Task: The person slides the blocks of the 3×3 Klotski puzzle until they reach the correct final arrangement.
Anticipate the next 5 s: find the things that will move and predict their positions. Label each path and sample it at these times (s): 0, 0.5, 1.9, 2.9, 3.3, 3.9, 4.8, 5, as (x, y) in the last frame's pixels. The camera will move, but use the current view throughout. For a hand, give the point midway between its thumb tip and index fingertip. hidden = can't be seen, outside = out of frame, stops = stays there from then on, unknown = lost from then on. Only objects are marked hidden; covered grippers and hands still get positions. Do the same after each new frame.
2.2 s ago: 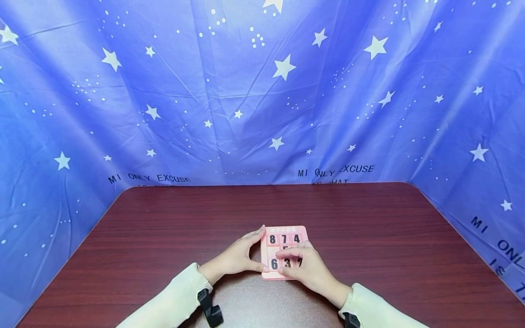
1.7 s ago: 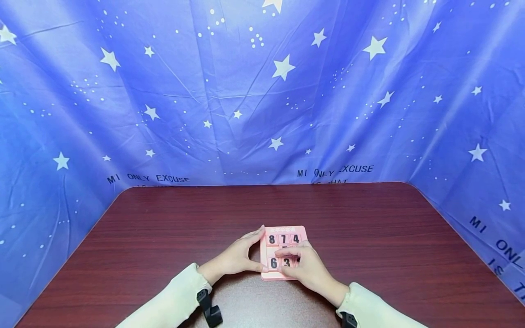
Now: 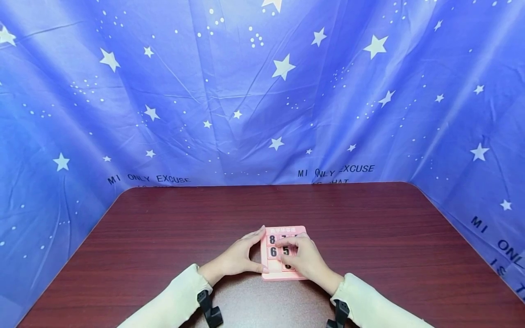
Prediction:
pink number 3 tile: (288, 265) (288, 265) (288, 265) (287, 265) (284, 265) (279, 265) (274, 266) (274, 266)
right hand: (281, 254) (281, 253) (296, 265) (296, 267) (294, 268) (288, 268) (281, 270) (281, 270)

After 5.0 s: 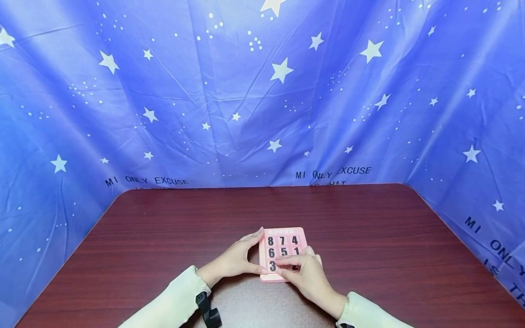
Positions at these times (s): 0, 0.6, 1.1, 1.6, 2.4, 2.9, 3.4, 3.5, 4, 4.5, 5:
pink number 2 tile: (296, 267) (296, 267) (295, 265) (291, 265) (288, 265) stops
right hand: (279, 270) (296, 263) (304, 265) (302, 268) (298, 269) (295, 270) (296, 270) (296, 269) (302, 260) (305, 253) (305, 253)

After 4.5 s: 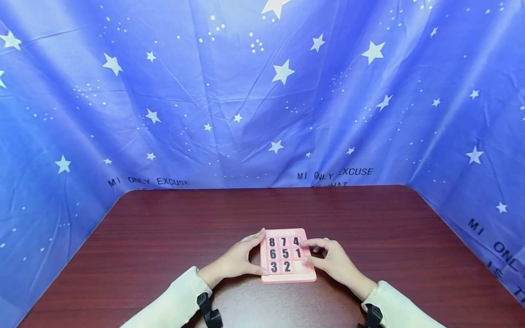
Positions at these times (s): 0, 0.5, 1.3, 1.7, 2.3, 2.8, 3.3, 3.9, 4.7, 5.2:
pink number 1 tile: (298, 253) (298, 253) (298, 254) (298, 254) (298, 254) (299, 257) (300, 261) (300, 266) stops
right hand: (306, 254) (306, 254) (307, 255) (307, 256) (306, 256) (307, 259) (308, 264) (310, 269) (309, 258) (306, 243)

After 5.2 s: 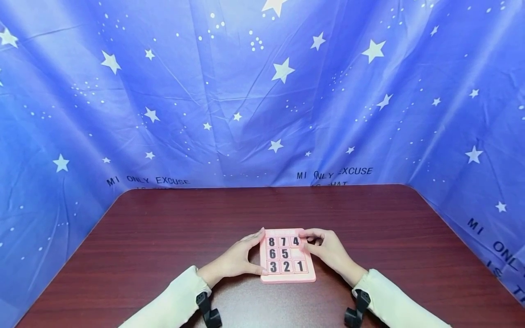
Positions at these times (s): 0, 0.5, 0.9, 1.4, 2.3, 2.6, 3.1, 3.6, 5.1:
pink number 4 tile: (295, 241) (295, 241) (295, 241) (296, 245) (298, 253) stops
right hand: (305, 243) (304, 241) (303, 242) (304, 245) (305, 253) (305, 252) (298, 241) (288, 240) (292, 241)

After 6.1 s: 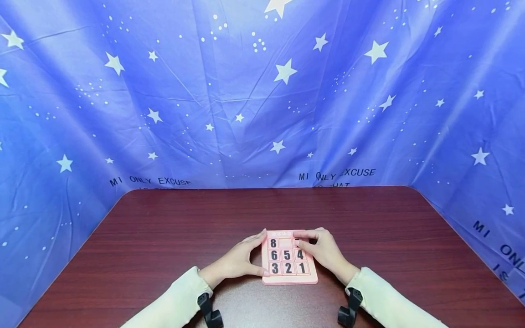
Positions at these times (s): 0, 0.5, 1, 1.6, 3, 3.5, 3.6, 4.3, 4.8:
pink number 8 tile: (273, 243) (273, 243) (274, 243) (274, 243) (282, 243) stops
right hand: (297, 240) (285, 239) (280, 239) (275, 242) (285, 242) (290, 242) (290, 242) (283, 252) (279, 256)

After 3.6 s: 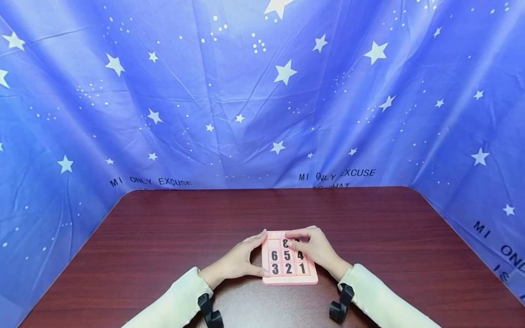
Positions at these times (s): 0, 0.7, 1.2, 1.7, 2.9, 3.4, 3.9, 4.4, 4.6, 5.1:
pink number 6 tile: (274, 256) (274, 256) (274, 256) (274, 256) (274, 256) (274, 250) (273, 245) stops
right hand: (290, 242) (283, 252) (279, 256) (280, 257) (280, 256) (280, 250) (280, 245) (281, 244) (282, 250) (283, 264)

